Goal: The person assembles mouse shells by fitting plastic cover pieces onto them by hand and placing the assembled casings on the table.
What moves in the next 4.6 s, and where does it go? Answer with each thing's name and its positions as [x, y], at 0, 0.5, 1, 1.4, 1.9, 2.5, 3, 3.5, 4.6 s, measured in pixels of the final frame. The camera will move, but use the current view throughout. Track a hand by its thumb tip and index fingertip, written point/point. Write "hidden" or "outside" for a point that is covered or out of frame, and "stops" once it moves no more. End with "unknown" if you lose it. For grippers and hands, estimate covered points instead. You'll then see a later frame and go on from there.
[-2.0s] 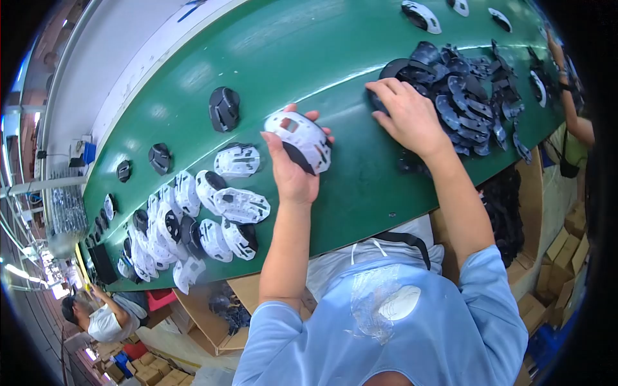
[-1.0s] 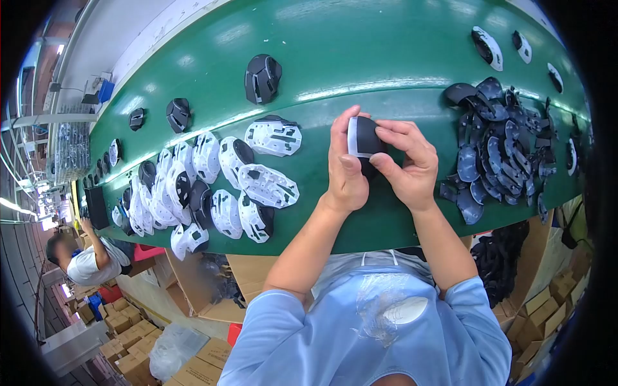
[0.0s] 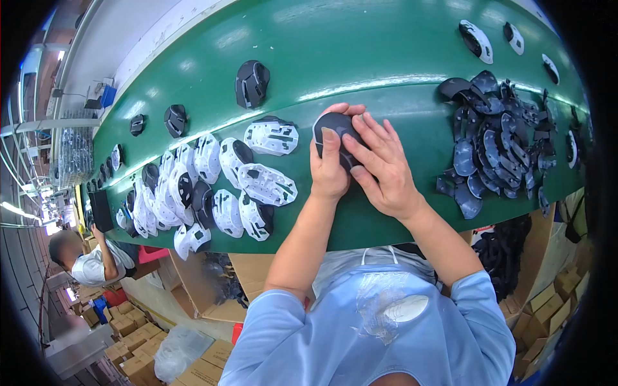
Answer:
white mouse shell: [337, 138] [336, 143] [348, 148] [366, 150] [216, 35] stops
black mouse top cover: [337, 134] [334, 141] [348, 145] [366, 145] [216, 34] stops
white mouse shell: [271, 136] [271, 136] [271, 136] [271, 136] [271, 136] [355, 122] [374, 143] [402, 164] [352, 149]
small black side cover: hidden hidden hidden hidden hidden hidden hidden [474, 240] [376, 153]
left hand: [319, 129]/[344, 103] [299, 128]/[329, 105] [341, 146]/[346, 133] [368, 137]/[364, 142] [277, 154]/[270, 111] [358, 141]/[343, 108] [339, 147]/[395, 131] [389, 173]/[389, 128] [326, 134]/[354, 113]
right hand: [354, 167]/[347, 136] [355, 164]/[358, 141] [362, 168]/[366, 136] [373, 148]/[373, 125] [391, 131]/[388, 113] [507, 238]/[505, 236] [463, 239]/[472, 235] [471, 245]/[474, 243] [386, 158]/[367, 134]

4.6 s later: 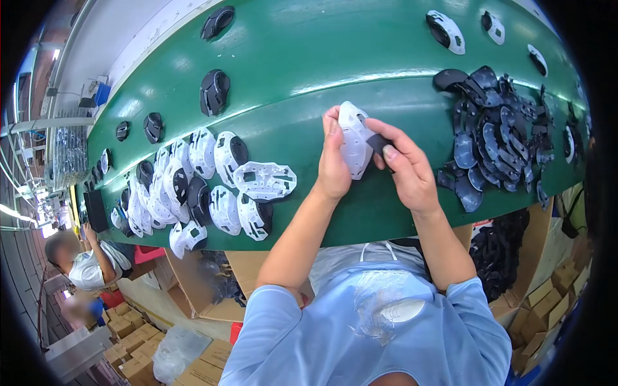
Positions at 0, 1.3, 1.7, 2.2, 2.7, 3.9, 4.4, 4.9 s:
white mouse shell: [354, 140] [361, 145] [362, 146] [350, 130] [363, 123] [377, 143] [359, 145] [360, 150]
small black side cover: [379, 144] [379, 129] [359, 122] [357, 113] [375, 113] hidden hidden hidden
black mouse top cover: [467, 194] [467, 194] [467, 194] [467, 194] [467, 194] [390, 142] [356, 140] [353, 147]
left hand: [328, 125]/[355, 104] [348, 127]/[353, 113] [329, 117]/[346, 114] [309, 114]/[317, 105] [336, 117]/[347, 100] [352, 167]/[360, 106] [351, 134]/[362, 106] [322, 138]/[354, 111]
right hand: [389, 149]/[369, 125] [373, 132]/[374, 120] [367, 132]/[368, 122] [377, 132]/[376, 119] [482, 219]/[483, 205] [389, 163]/[399, 130] [382, 169]/[386, 130] [381, 175]/[376, 152]

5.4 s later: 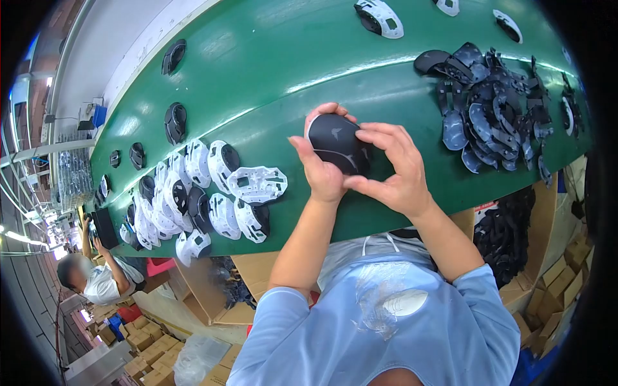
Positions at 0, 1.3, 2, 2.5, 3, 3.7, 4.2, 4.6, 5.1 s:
white mouse shell: [339, 144] [351, 138] [332, 142] [326, 153] [329, 149] [345, 148] [324, 142] [285, 102] [236, 56]
black mouse top cover: [339, 138] [355, 134] [331, 140] [325, 151] [328, 148] [347, 144] [327, 137] [301, 110] [267, 79]
white mouse shell: [380, 18] [380, 18] [380, 18] [380, 18] [380, 18] [380, 18] [380, 18] [380, 18] [325, 35]
left hand: [283, 138]/[332, 107] [307, 147]/[342, 104] [293, 132]/[322, 102] [289, 145]/[319, 116] [294, 142]/[322, 113] [345, 152]/[340, 119] [317, 113]/[325, 114] [320, 31]/[346, 3] [324, 42]/[301, 25]
right hand: [353, 173]/[364, 132] [360, 160]/[367, 130] [359, 161]/[362, 132] [357, 179]/[351, 161] [360, 164]/[354, 139] [351, 163]/[354, 127] [356, 148]/[358, 112] [524, 188]/[517, 175] [485, 208]/[488, 202]

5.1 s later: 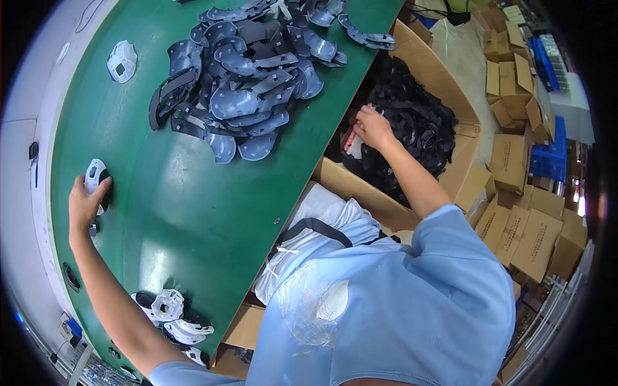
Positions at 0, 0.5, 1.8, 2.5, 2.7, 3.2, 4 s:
black mouse top cover: [122, 221] [91, 224] stops
white mouse shell: [97, 181] [122, 227] [137, 277] [156, 253] [142, 257] [131, 250] [138, 258]
small black side cover: hidden [376, 100] [143, 265] [150, 233] [136, 237] [125, 236] hidden
black mouse top cover: [160, 103] [160, 103] [160, 103] [160, 103] [160, 103] [160, 103] [106, 202]
left hand: [105, 180]/[88, 179] [137, 223]/[126, 212] [141, 281]/[129, 265] [140, 244]/[144, 235] [124, 254]/[127, 243] [119, 265]/[124, 243] [117, 282]/[116, 227]
right hand: [358, 125]/[356, 117] [376, 102]/[366, 87] [155, 267]/[141, 260] [154, 237]/[148, 231] [149, 238]/[144, 232] [137, 232]/[124, 227] [118, 229]/[87, 206]

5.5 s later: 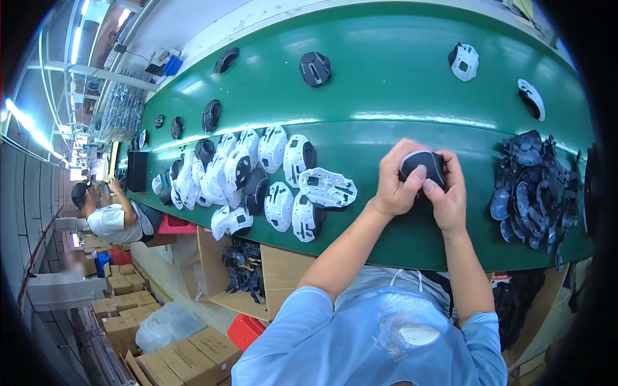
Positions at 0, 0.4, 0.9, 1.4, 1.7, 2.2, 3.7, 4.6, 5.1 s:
white mouse shell: [423, 171] [422, 169] [349, 88] stops
black mouse top cover: [423, 167] [423, 163] [349, 86] stops
white mouse shell: [464, 62] [464, 62] [464, 62] [453, 77] [445, 78] [485, 157] [430, 171] [433, 179] [426, 167]
small black side cover: hidden hidden hidden hidden hidden hidden [441, 172] [447, 172] [438, 157]
left hand: [421, 168]/[425, 154] [423, 160]/[423, 158] [440, 60]/[458, 44] [438, 88]/[447, 57] [434, 83]/[437, 58] [472, 170]/[473, 157] [421, 174]/[415, 153] [428, 153]/[431, 155] [415, 142]/[419, 142]
right hand: [422, 183]/[430, 154] [422, 176]/[430, 153] [436, 158]/[435, 144] [480, 280]/[480, 272] [518, 278]/[516, 276] [514, 279]/[516, 277] [443, 188]/[451, 171] [442, 173]/[447, 167] [442, 172]/[445, 166]

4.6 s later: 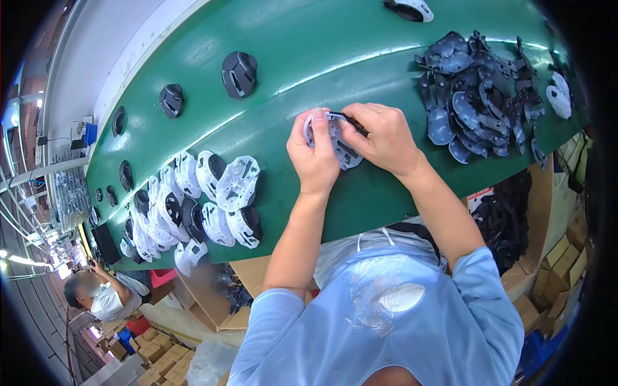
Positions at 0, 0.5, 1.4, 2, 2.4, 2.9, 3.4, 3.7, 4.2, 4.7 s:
white mouse shell: [335, 138] [320, 129] [341, 130] [347, 127] [330, 129] [316, 124] [298, 128] [305, 133] [327, 132] [323, 120]
small black side cover: [351, 122] [333, 111] [344, 108] hidden hidden hidden hidden hidden hidden hidden
black mouse top cover: hidden hidden [469, 114] [492, 70] [334, 118] [325, 120] [300, 124] [304, 131] [328, 128] [323, 116]
left hand: [319, 112]/[328, 112] [297, 108]/[307, 105] [300, 108]/[339, 94] [306, 107]/[349, 89] [292, 133]/[328, 87] [285, 142]/[306, 87] [265, 120]/[294, 84] [268, 128]/[297, 92] [310, 130]/[324, 102] [307, 94]/[320, 104]
right hand: [346, 125]/[349, 117] [345, 125]/[347, 117] [468, 127]/[473, 108] [503, 76]/[496, 66] [341, 101]/[340, 92] [329, 144]/[332, 110] [336, 147]/[332, 111] [334, 149]/[333, 136] [332, 148]/[336, 116] [335, 115]/[331, 92]

